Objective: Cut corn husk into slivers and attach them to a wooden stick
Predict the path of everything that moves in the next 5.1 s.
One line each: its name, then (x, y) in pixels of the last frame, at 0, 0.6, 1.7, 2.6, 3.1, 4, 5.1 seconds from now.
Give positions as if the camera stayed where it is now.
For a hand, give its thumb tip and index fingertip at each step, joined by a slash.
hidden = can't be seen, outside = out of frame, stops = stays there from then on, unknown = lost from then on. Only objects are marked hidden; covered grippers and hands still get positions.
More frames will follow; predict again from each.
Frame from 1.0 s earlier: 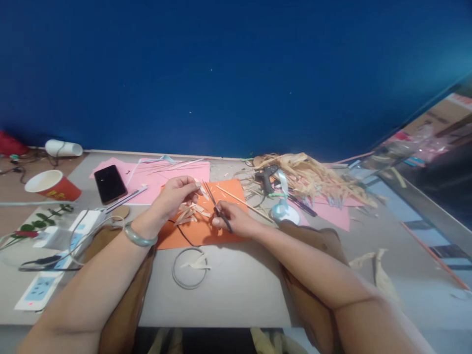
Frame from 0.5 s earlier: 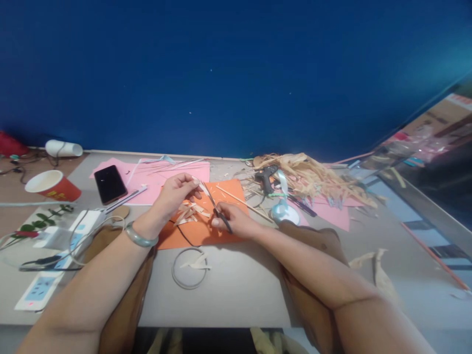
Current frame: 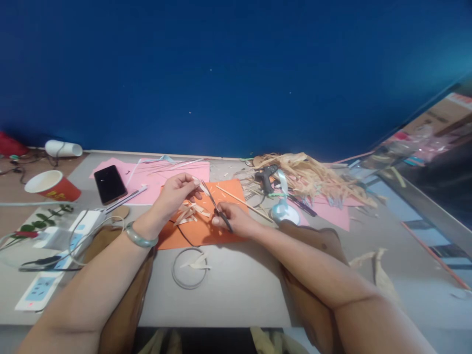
black-handled scissors: (217, 207) (217, 208) (224, 194) (231, 195) (229, 198) (218, 206) (216, 207)
small corn husk piece: hidden hidden (206, 213) (210, 199) (212, 198) (207, 190) (201, 183)
left hand: (202, 181)/(197, 184) (202, 181)/(197, 183) (205, 215)/(207, 214) (212, 196)/(207, 195) (213, 198)/(208, 197) (211, 193)/(206, 193) (201, 181)/(196, 183)
right hand: (210, 221)/(221, 218) (210, 219)/(221, 221) (215, 204)/(224, 209) (216, 210)/(224, 202) (215, 213)/(224, 206) (210, 217)/(222, 215) (210, 219)/(218, 217)

